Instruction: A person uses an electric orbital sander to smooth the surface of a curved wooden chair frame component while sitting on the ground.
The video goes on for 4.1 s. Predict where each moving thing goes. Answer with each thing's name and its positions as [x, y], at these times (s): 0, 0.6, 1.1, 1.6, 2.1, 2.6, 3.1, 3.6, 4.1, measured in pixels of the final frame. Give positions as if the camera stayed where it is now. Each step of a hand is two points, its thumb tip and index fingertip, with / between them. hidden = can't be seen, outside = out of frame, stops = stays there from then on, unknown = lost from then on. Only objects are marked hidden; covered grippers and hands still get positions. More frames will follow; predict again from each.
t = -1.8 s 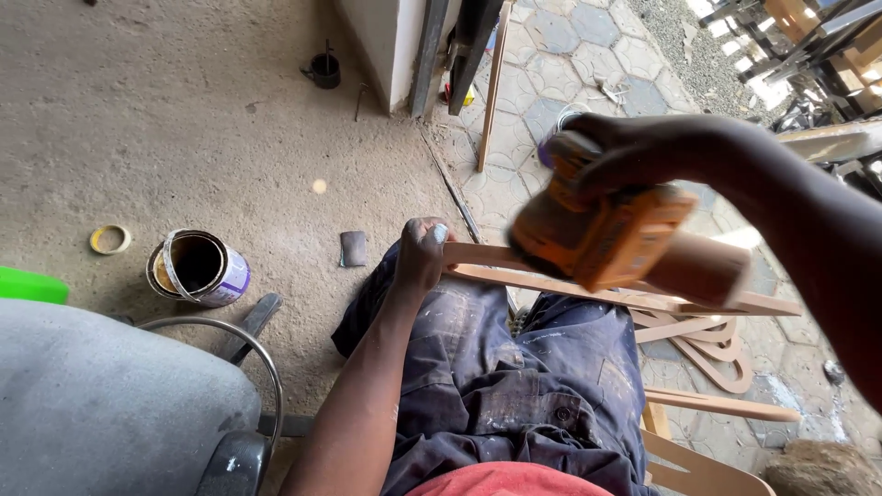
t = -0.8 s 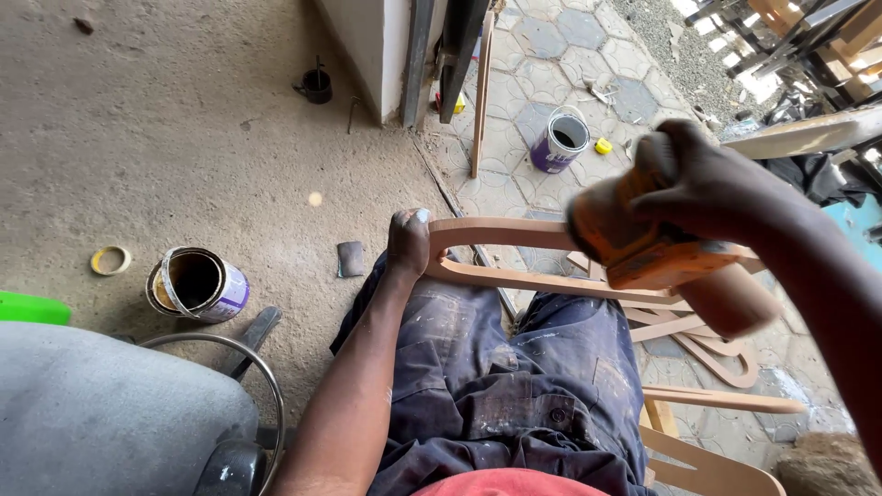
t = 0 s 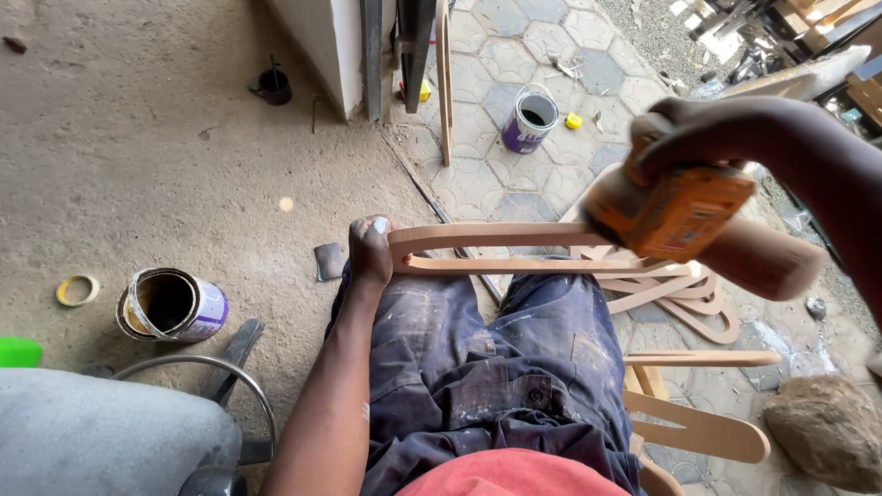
orange electric orbital sander: [675, 209] [560, 212] [645, 210] [456, 204] [640, 216] [642, 214] [653, 218] [691, 255] [769, 224]
curved wooden chair frame piece: [544, 248] [516, 254] [523, 242] [563, 230] [540, 241] [535, 243] [535, 250] [549, 225] [531, 231]
left hand: [383, 228]/[398, 246] [379, 223]/[396, 240] [372, 221]/[389, 235] [369, 215]/[379, 219] [397, 207]/[409, 222] [376, 212]/[383, 228] [374, 218]/[388, 238] [458, 214]/[444, 193] [502, 238]/[487, 207]
right hand: [645, 175]/[648, 128] [537, 191]/[537, 104] [644, 191]/[664, 107] [430, 191]/[458, 147] [620, 205]/[684, 126] [633, 190]/[655, 109] [647, 192]/[665, 111] [693, 243]/[714, 165] [770, 219]/[829, 123]

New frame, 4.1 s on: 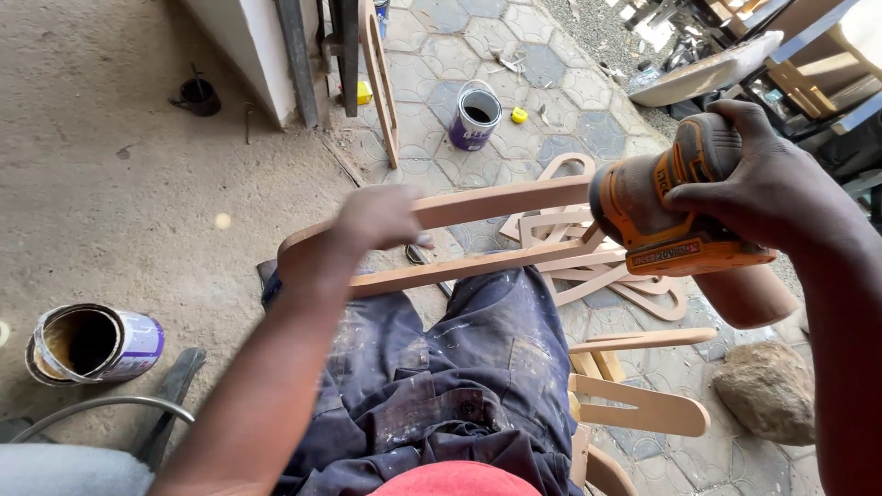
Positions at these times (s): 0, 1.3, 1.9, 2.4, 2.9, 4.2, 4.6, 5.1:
orange electric orbital sander: [675, 214] [640, 213] [625, 208] [637, 199] [507, 200] [494, 210] [511, 213] [599, 211]
curved wooden chair frame piece: [455, 237] [439, 254] [440, 254] [440, 254] [432, 255] [427, 255] [430, 255] [437, 254]
left hand: [424, 249]/[408, 217] [393, 243]/[391, 230] [392, 244]/[392, 228] [392, 245]/[392, 228] [389, 247]/[383, 236] [388, 236]/[386, 238] [395, 235]/[387, 238] [395, 242]/[386, 233]
right hand: [674, 209]/[721, 106] [630, 191]/[637, 105] [616, 189]/[626, 102] [620, 179]/[627, 93] [485, 186]/[474, 85] [458, 214]/[449, 110] [484, 204]/[481, 111] [575, 193]/[595, 103]

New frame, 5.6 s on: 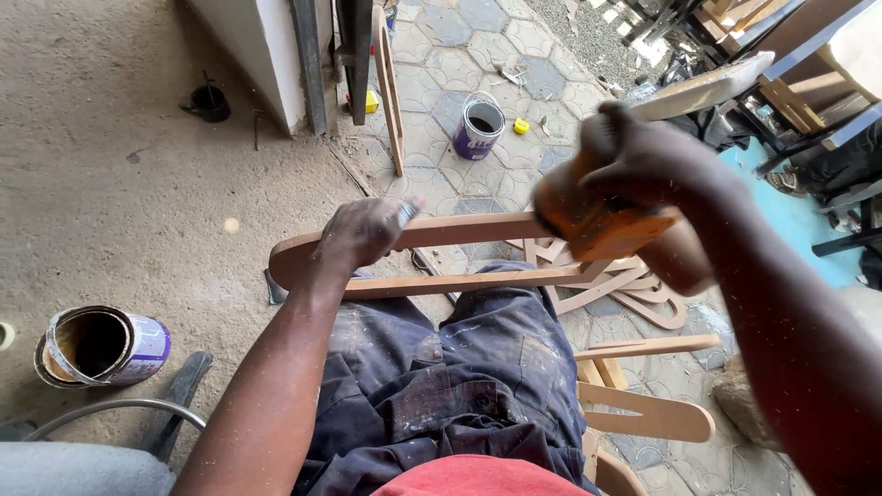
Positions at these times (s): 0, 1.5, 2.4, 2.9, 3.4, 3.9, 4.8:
orange electric orbital sander: [606, 207] [530, 204] [590, 210] [428, 227] [457, 225] [430, 237] [564, 256]
curved wooden chair frame piece: [448, 255] [443, 255] [440, 253] [411, 268] [416, 263] [409, 269] [432, 278]
left hand: [400, 223]/[396, 242] [421, 222]/[396, 235] [338, 204]/[322, 245] [282, 256]/[301, 265] [283, 256]/[295, 270] [288, 260]/[300, 276] [289, 247]/[298, 261]
right hand: [576, 196]/[601, 115] [507, 186]/[502, 117] [582, 192]/[593, 104] [413, 221]/[384, 123] [457, 223]/[432, 117] [431, 237]/[402, 130] [564, 255]/[563, 151]

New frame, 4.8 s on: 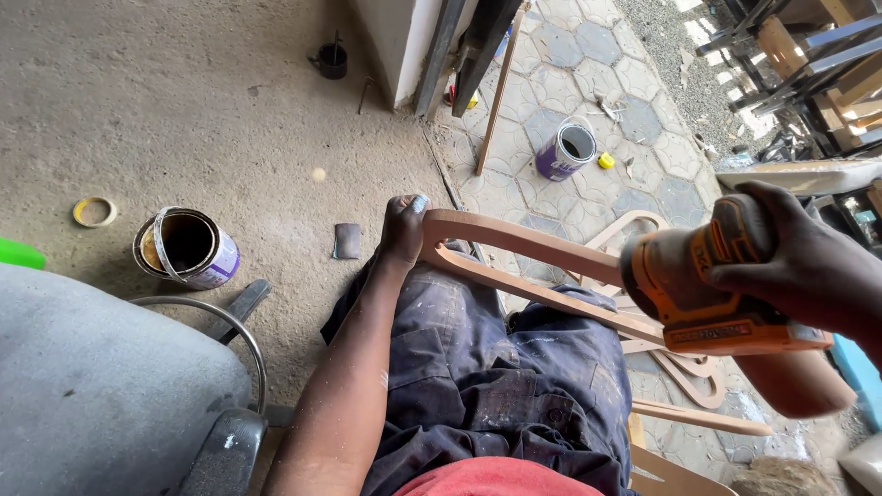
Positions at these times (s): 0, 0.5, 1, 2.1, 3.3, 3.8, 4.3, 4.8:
orange electric orbital sander: [714, 289] [538, 217] [553, 204] [606, 202] [510, 200] [742, 278] [593, 246] [735, 286]
curved wooden chair frame piece: [551, 273] [576, 291] [574, 280] [598, 285] [573, 275] [570, 273] [592, 290] [574, 264]
left hand: [422, 203]/[428, 219] [427, 202]/[435, 217] [432, 189]/[444, 213] [441, 195]/[450, 226] [436, 202]/[444, 212] [420, 207]/[437, 214] [429, 194]/[435, 214] [430, 185]/[435, 204]
right hand: [718, 288]/[747, 187] [532, 221]/[510, 104] [538, 195]/[503, 87] [589, 181]/[565, 109] [489, 202]/[459, 87] [740, 256]/[779, 181] [594, 202]/[602, 146] [730, 269]/[787, 167]

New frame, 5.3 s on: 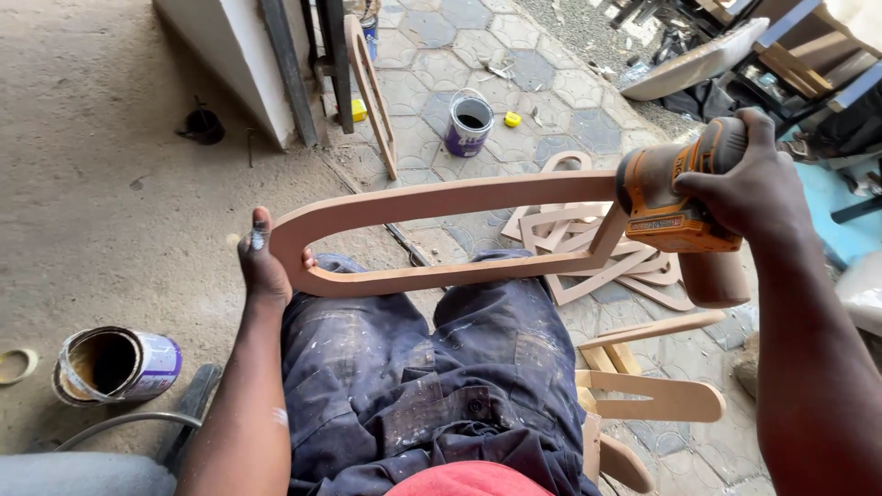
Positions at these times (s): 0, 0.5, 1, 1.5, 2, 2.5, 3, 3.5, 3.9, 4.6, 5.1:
orange electric orbital sander: [678, 204] [399, 186] [372, 182] [675, 188] [735, 227] [685, 261] [638, 282] [489, 320] [392, 347] [642, 280] [500, 300]
curved wooden chair frame piece: [455, 234] [462, 242] [450, 241] [447, 233] [479, 259] [465, 274] [450, 286] [464, 276] [483, 268] [463, 269] [500, 253]
left hand: [254, 210]/[284, 234] [271, 207]/[301, 223] [270, 209]/[299, 212] [259, 225]/[285, 229] [405, 288]/[374, 289] [436, 330]/[418, 310] [355, 292]/[325, 253] [334, 273]/[345, 268] [337, 271]/[348, 269] [413, 242]/[385, 227] [416, 221]/[399, 206]
right hand: [683, 191]/[743, 116] [397, 202]/[408, 101] [364, 196]/[375, 85] [686, 170]/[758, 116] [744, 215]/[830, 150] [687, 253]/[740, 178] [642, 289]/[666, 224] [495, 347]/[477, 242] [400, 353]/[351, 270] [647, 273]/[657, 209] [509, 318]/[504, 223]

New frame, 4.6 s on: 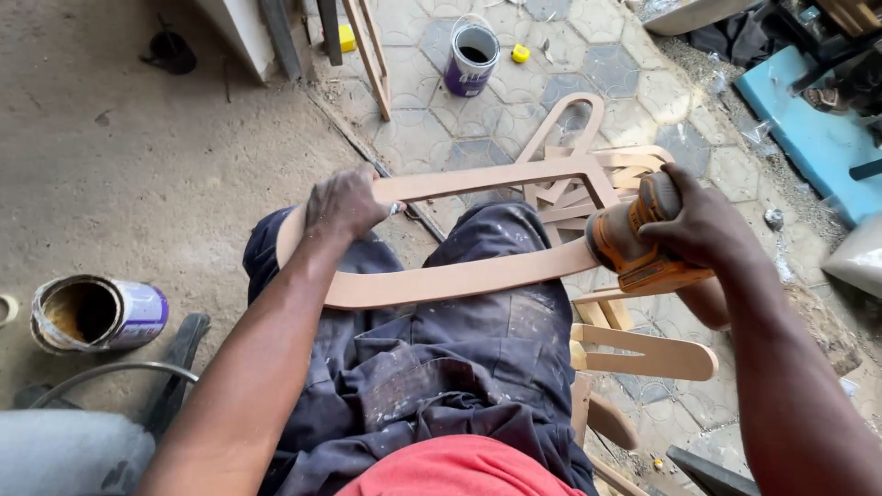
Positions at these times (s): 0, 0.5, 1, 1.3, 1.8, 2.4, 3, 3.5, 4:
orange electric orbital sander: [645, 245] [490, 269] [364, 301] [445, 283] [624, 280] [491, 284] [523, 271] [471, 260] [631, 244]
curved wooden chair frame piece: [455, 231] [491, 216] [495, 248] [495, 232] [474, 232] [474, 232] [483, 236] [470, 223] [444, 236]
left hand: [401, 203]/[371, 186] [399, 181]/[381, 163] [345, 146]/[385, 184] [393, 187]/[378, 187] [420, 188]/[372, 179] [403, 203]/[372, 193] [398, 174]/[376, 196] [366, 172]/[359, 196] [371, 196]/[364, 212]
right hand: [651, 239]/[667, 168] [499, 288]/[495, 183] [374, 315]/[339, 227] [449, 306]/[443, 201] [624, 284]/[656, 202] [488, 300]/[501, 194] [523, 283]/[530, 185] [478, 286]/[486, 176] [628, 245]/[674, 180]

